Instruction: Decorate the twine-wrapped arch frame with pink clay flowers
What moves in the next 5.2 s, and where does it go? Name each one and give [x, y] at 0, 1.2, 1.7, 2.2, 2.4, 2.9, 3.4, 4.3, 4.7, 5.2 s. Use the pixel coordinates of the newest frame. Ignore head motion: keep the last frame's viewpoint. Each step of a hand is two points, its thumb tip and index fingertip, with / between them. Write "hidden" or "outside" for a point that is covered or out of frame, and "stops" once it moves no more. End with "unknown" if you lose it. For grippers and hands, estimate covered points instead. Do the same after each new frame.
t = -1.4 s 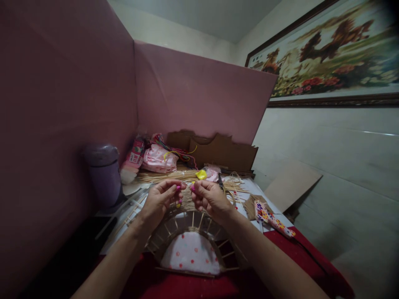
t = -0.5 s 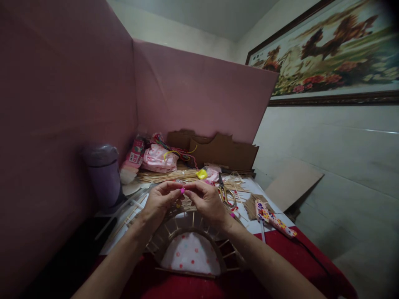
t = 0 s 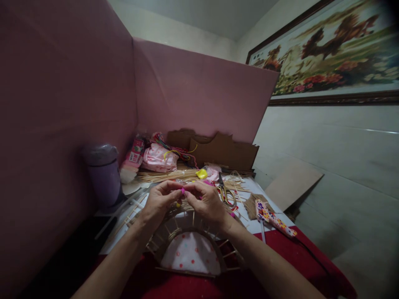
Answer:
right hand: [186, 192]/[181, 192] [186, 189]/[181, 190] [184, 190]/[185, 190] [190, 190]/[186, 189] [190, 188]/[189, 190] [186, 191]/[186, 190] [185, 189]/[186, 183] [194, 189]/[193, 193] [187, 192]/[191, 197] [186, 193]/[184, 193]

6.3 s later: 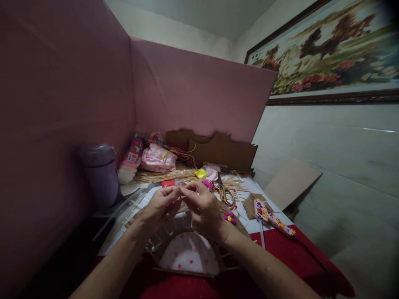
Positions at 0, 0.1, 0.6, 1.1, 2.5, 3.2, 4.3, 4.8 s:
pink clay petal: hidden hidden hidden hidden [182, 192] [182, 203] stops
left hand: [181, 187]/[180, 198] [182, 189]/[182, 194] [182, 190]/[181, 192] [180, 187]/[174, 197] [180, 187]/[179, 199] [168, 187]/[171, 181] [168, 193]/[174, 191] [167, 193]/[174, 190]
right hand: [186, 199]/[176, 188] [187, 197]/[180, 183] [190, 196]/[183, 194] [190, 194]/[184, 193] [185, 196]/[181, 193] [183, 204]/[183, 205] [187, 210]/[181, 204] [190, 210]/[182, 203]

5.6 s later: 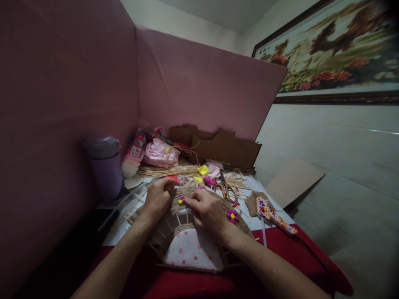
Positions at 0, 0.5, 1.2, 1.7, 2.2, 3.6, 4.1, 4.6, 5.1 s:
left hand: [170, 188]/[178, 185] [171, 188]/[177, 185] [171, 189]/[177, 185] [171, 188]/[177, 186] [171, 189]/[178, 185] [186, 183]/[184, 184] [190, 189]/[188, 189] [189, 188]/[186, 187] [193, 191]/[193, 190]
right hand: [192, 207]/[184, 201] [194, 207]/[184, 199] [187, 202]/[181, 200] [189, 202]/[182, 200] [191, 203]/[184, 201] [187, 191]/[182, 186] [189, 193]/[188, 192] [192, 192]/[190, 191] [193, 190]/[190, 189]

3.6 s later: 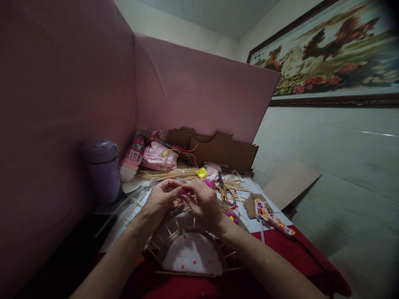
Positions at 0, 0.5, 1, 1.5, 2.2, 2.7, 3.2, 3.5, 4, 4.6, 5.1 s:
small pink clay lump: [185, 191] [187, 194] [187, 193] [189, 193] [196, 191] [195, 193] [236, 167] [254, 163] [236, 180] [230, 184] [229, 185]
left hand: [185, 187]/[182, 187] [189, 193]/[186, 192] [187, 191]/[185, 191] [192, 194]/[192, 194] [183, 185]/[182, 184] [185, 188]/[181, 190] [178, 188]/[180, 189] [183, 185]/[178, 181] [176, 182]/[175, 177] [180, 184]/[178, 179] [179, 194]/[177, 190]
right hand: [185, 195]/[180, 190] [188, 196]/[187, 195] [190, 195]/[189, 195] [192, 194]/[189, 193] [197, 188]/[196, 187] [194, 191]/[192, 191] [238, 164]/[235, 163] [258, 159]/[255, 158] [236, 181]/[234, 179] [231, 187]/[229, 185] [229, 188]/[227, 186]

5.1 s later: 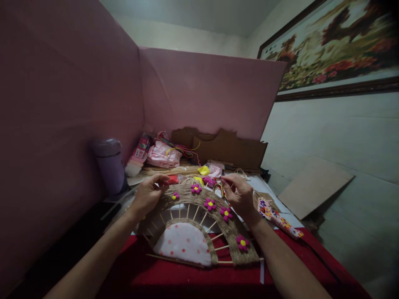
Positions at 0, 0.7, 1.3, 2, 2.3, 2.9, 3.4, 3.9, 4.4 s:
left hand: [171, 185]/[171, 182] [170, 191]/[170, 193] [172, 193]/[173, 195] [171, 193]/[172, 196] [171, 193]/[174, 196] [164, 192]/[174, 196] [173, 199]/[179, 200] [170, 198]/[178, 197] [164, 190]/[175, 185]

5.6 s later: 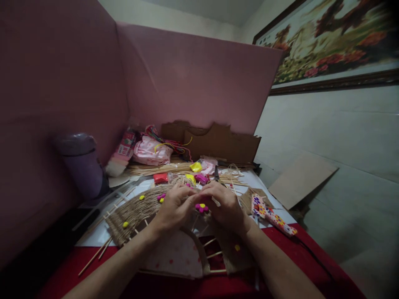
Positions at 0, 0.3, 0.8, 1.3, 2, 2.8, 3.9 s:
left hand: [199, 194]/[200, 202] [198, 196]/[197, 200] [194, 199]/[194, 202] [191, 191]/[192, 190] [199, 200]/[200, 198] [197, 196]/[199, 192] [198, 200]/[196, 198]

